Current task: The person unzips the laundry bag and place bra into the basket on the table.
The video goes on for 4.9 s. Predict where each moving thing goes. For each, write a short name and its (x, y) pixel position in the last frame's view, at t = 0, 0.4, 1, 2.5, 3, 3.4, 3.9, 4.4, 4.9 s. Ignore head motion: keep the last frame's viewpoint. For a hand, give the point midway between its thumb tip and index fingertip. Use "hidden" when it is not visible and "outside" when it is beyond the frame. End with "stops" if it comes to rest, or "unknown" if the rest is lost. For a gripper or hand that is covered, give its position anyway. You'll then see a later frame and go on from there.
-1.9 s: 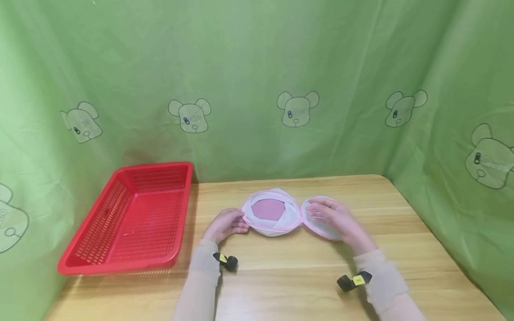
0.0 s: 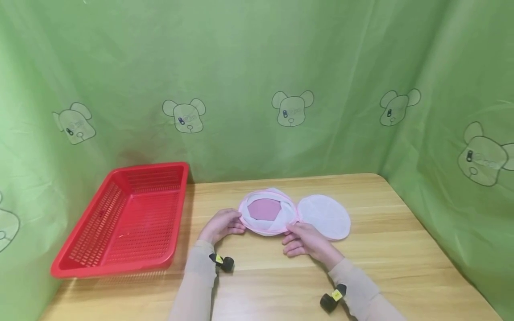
left hand: (256, 214) (253, 212) (258, 199) (276, 206) (278, 208) (277, 210) stops

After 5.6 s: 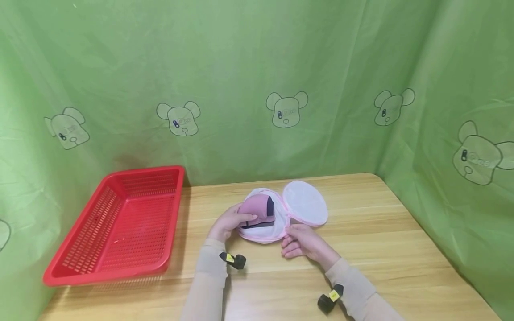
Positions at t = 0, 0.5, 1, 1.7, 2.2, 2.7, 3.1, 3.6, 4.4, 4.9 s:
pink bra with black straps: (256, 209) (254, 206) (251, 204) (248, 201) (243, 193) (236, 190) (237, 189) (235, 186) (230, 183) (226, 180)
left hand: (269, 211) (268, 209) (265, 208) (262, 203) (256, 199) (250, 196) (250, 195) (249, 192) (243, 189) (239, 188)

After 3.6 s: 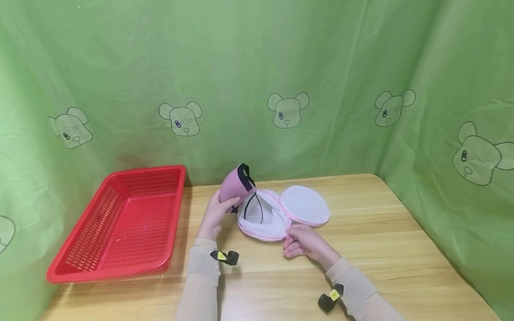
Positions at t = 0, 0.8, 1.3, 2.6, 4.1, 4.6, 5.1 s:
pink bra with black straps: (236, 185) (231, 182) (227, 179) (223, 174) (196, 168) (183, 164) (171, 163)
left hand: (249, 192) (244, 189) (240, 188) (237, 180) (212, 177) (197, 173) (187, 170)

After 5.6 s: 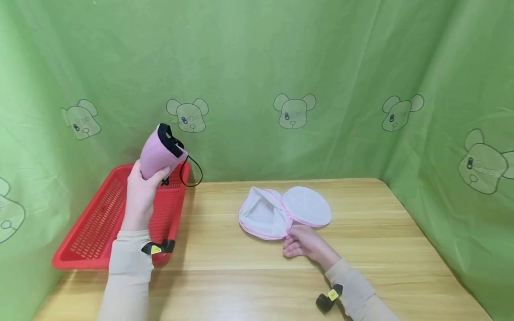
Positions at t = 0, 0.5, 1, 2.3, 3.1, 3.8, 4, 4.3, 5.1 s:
pink bra with black straps: (161, 152) (147, 150) (136, 152) (126, 160) (123, 162) (124, 164) (126, 166) (129, 168) (136, 175)
left hand: (177, 162) (165, 160) (154, 161) (142, 169) (138, 171) (138, 175) (139, 176) (142, 177) (149, 181)

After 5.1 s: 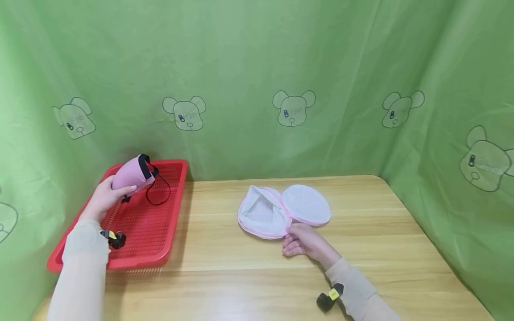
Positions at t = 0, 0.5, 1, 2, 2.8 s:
pink bra with black straps: (133, 175) (137, 181) (142, 188) (145, 198) (147, 202)
left hand: (146, 181) (150, 186) (153, 194) (154, 202) (154, 204)

